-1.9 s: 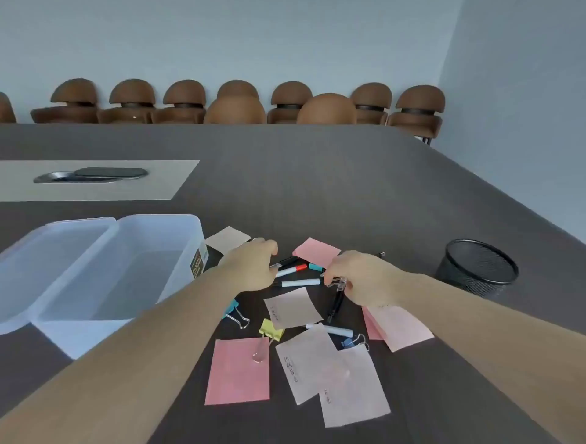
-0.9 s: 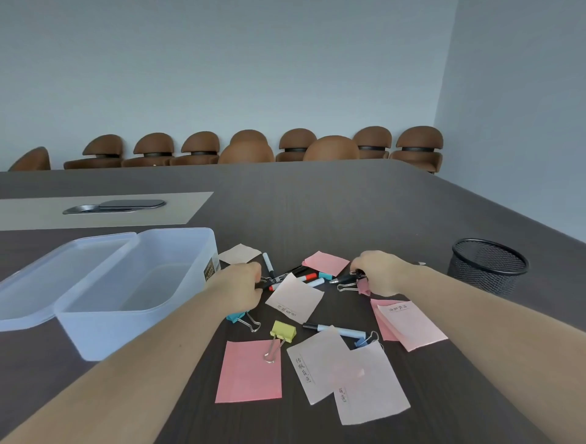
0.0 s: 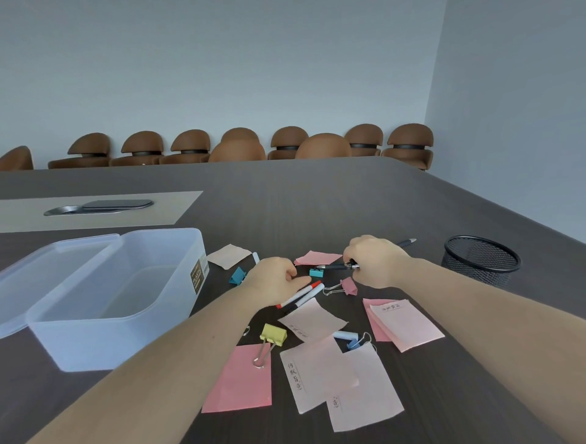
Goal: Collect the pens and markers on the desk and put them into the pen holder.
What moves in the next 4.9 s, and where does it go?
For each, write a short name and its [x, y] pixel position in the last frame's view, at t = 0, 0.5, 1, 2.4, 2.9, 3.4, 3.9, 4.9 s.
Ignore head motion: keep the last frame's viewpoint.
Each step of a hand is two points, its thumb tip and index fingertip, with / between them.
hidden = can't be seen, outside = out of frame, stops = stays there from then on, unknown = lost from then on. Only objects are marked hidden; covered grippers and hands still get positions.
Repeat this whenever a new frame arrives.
bunch of black pens: [362, 261] [353, 250] [286, 277] [359, 233] [370, 236] [357, 228] [330, 254] [493, 210]
bunch of white markers: [300, 295] [298, 280] [231, 237] [344, 310] [335, 291] [276, 235] [291, 262] [451, 220]
left hand: [309, 276]/[295, 273] [291, 293]/[297, 275] [229, 249]/[225, 249] [353, 335]/[340, 324] [350, 295]/[339, 285] [291, 218]/[285, 227] [304, 252]/[302, 262] [477, 181]/[464, 203]
right hand: [357, 268]/[351, 264] [352, 252]/[353, 257] [297, 275]/[276, 278] [335, 213]/[349, 241] [347, 220]/[359, 246] [333, 197]/[352, 218] [302, 249]/[314, 253] [473, 201]/[488, 205]

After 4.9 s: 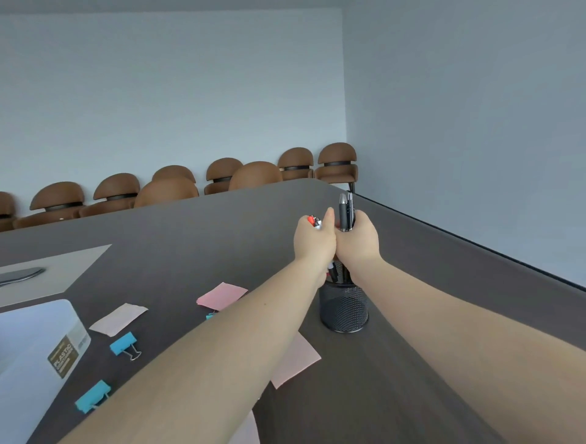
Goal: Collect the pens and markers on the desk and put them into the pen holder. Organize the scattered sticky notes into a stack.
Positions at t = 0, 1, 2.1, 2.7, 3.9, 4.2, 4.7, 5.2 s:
bunch of black pens: [346, 229] [350, 267] stops
bunch of white markers: [320, 243] hidden [336, 285] stops
pale pink sticky notes: [171, 374] [171, 374] [148, 340] [143, 341] [147, 317] [139, 315] [139, 306] [135, 293]
pink sticky notes: [294, 359] [294, 359] [297, 350] [277, 356] [219, 290] [218, 296] [222, 300] [216, 299]
left hand: [327, 206]/[323, 227] [236, 272]/[238, 279] [160, 315]/[153, 322] [139, 323]/[135, 324] [152, 315]/[136, 302] [158, 307]/[134, 307] [143, 304]/[122, 276] [143, 290]/[134, 282]
right hand: [330, 223]/[339, 226] [248, 260]/[250, 264] [276, 359]/[265, 307] [238, 369]/[270, 329] [213, 273]/[220, 275] [207, 287]/[221, 284] [203, 307]/[232, 289] [211, 295]/[224, 293]

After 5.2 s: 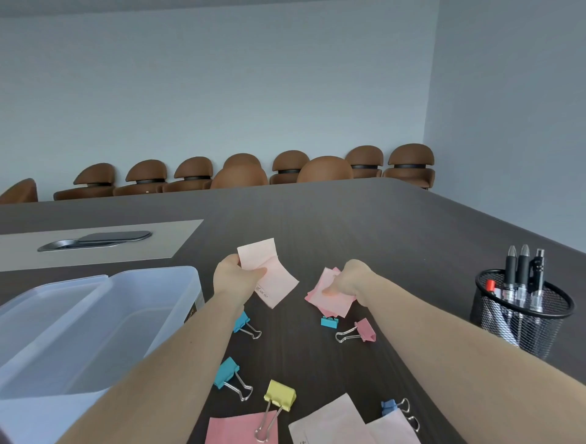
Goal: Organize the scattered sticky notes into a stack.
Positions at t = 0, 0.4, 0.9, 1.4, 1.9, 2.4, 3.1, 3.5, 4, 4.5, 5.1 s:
pale pink sticky notes: [267, 273] [266, 280] [249, 420] outside [237, 438] [269, 409] [296, 355] [320, 315] [343, 319] [337, 330] [346, 330]
pink sticky notes: [331, 294] [340, 270] [365, 347] [387, 427] [363, 432] [358, 400] [351, 347] [353, 313] [354, 320] [350, 324] [353, 325]
left hand: [259, 270]/[248, 260] [257, 270]/[249, 259] [245, 413]/[233, 396] outside/[199, 393] outside/[212, 433] [259, 406]/[273, 397] [292, 362]/[276, 326] [312, 333]/[313, 295] [341, 292]/[327, 287] [307, 270]/[312, 289] [325, 280]/[330, 295]
right hand: [324, 289]/[338, 288] [340, 265]/[345, 260] [363, 345]/[368, 337] [390, 413]/[395, 409] outside/[373, 403] [360, 415]/[355, 379] [328, 353]/[339, 329] [356, 346]/[344, 290] [353, 327]/[346, 291] [356, 331]/[340, 281] [341, 329]/[334, 295]

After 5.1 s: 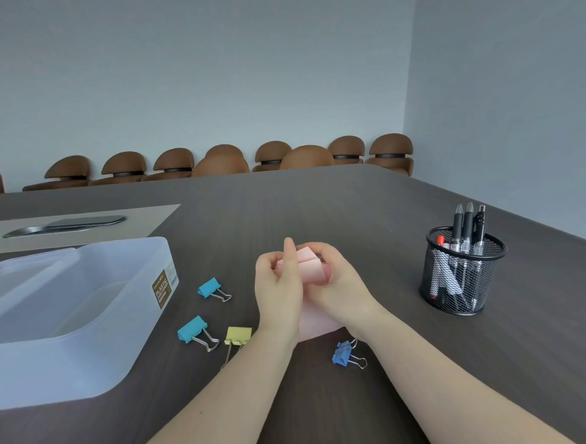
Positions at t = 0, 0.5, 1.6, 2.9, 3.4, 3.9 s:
pale pink sticky notes: [308, 284] [310, 268] [316, 265] [308, 270] [309, 271] [227, 213]
pink sticky notes: [314, 279] [315, 266] [316, 265] [308, 269] [310, 270] [226, 211]
left hand: [287, 238]/[292, 253] [299, 295]/[310, 267] [307, 237]/[311, 249] [266, 226]/[292, 253] [286, 268]/[295, 267] [205, 206]/[211, 207]
right hand: [304, 284]/[296, 253] [313, 266]/[307, 241] [321, 233]/[324, 256] [312, 276]/[299, 241] [323, 256]/[307, 252] [317, 248]/[302, 239]

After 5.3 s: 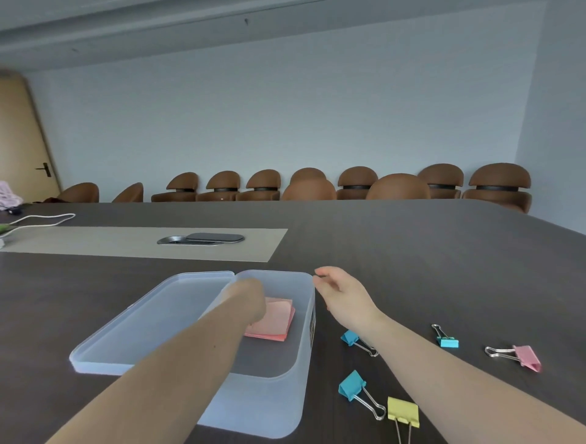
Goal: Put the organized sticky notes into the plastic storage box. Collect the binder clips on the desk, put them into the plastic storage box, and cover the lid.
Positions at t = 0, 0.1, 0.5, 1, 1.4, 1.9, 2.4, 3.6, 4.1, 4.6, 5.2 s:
pale pink sticky notes: [270, 318] [272, 320] [267, 334] [266, 327] [259, 322] stops
pink sticky notes: [272, 320] [272, 322] [266, 336] [266, 330] [259, 325] stops
teal binder clip: [354, 388] [354, 388] [354, 388] [354, 388] [354, 388] [360, 396] [343, 389] hidden hidden hidden hidden
turquoise binder clip: [352, 339] [352, 339] [352, 339] [352, 339] [352, 339] [352, 339] [363, 346] hidden hidden hidden hidden
yellow binder clip: [403, 413] [403, 413] [403, 413] [403, 413] [403, 413] [403, 413] [403, 413] [403, 413] [404, 412] [414, 397] hidden
pink binder clip: [524, 358] [524, 358] [524, 358] [524, 358] [516, 357] [508, 356] [483, 342] hidden hidden hidden hidden
dark blue binder clip: outside outside outside outside outside outside outside outside [558, 423] hidden hidden
left hand: [249, 305]/[249, 301] [252, 301]/[254, 294] [280, 322]/[280, 320] [278, 303]/[274, 307] [316, 265]/[310, 271] [372, 356]/[356, 334] [359, 355]/[350, 332] [381, 326]/[380, 330] [431, 418]/[389, 394] [426, 405]/[413, 423] [244, 304]/[241, 317]
right hand: [317, 277]/[316, 266] [310, 279]/[312, 266] [309, 282]/[311, 272] [325, 276]/[324, 274] [409, 301]/[401, 310] [501, 359]/[483, 345] [488, 350]/[465, 331] [489, 338]/[486, 340] [493, 430]/[511, 402] [490, 418]/outside [288, 282]/[302, 294]

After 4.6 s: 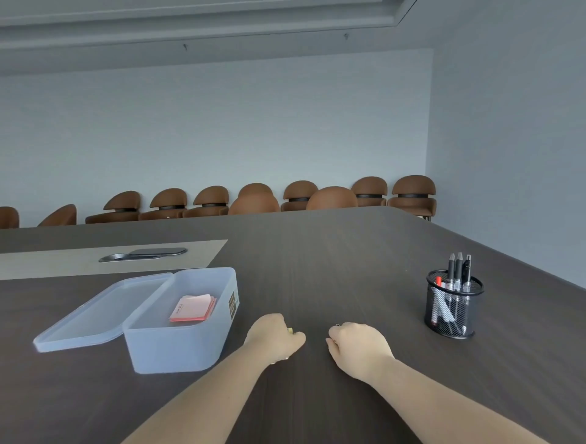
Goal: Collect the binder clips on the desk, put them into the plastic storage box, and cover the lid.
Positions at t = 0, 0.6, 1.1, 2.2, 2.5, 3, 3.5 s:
yellow binder clip: [289, 331] hidden hidden [189, 323] [189, 323] [189, 323] hidden
translucent plastic box lid: [101, 310] [101, 310] [101, 310] [113, 308] [116, 282] [191, 247] [183, 294]
left hand: [294, 333]/[284, 343] [177, 289]/[175, 297] [179, 300]/[183, 304] [62, 317]/[62, 325] [54, 261]/[63, 271] [187, 253]/[184, 250] [226, 287]/[225, 286]
right hand: [330, 335]/[342, 349] [208, 270]/[214, 274] [190, 295]/[192, 301] [231, 290]/[228, 299] [230, 291]/[225, 293] [253, 286]/[254, 298] [280, 300]/[287, 314]

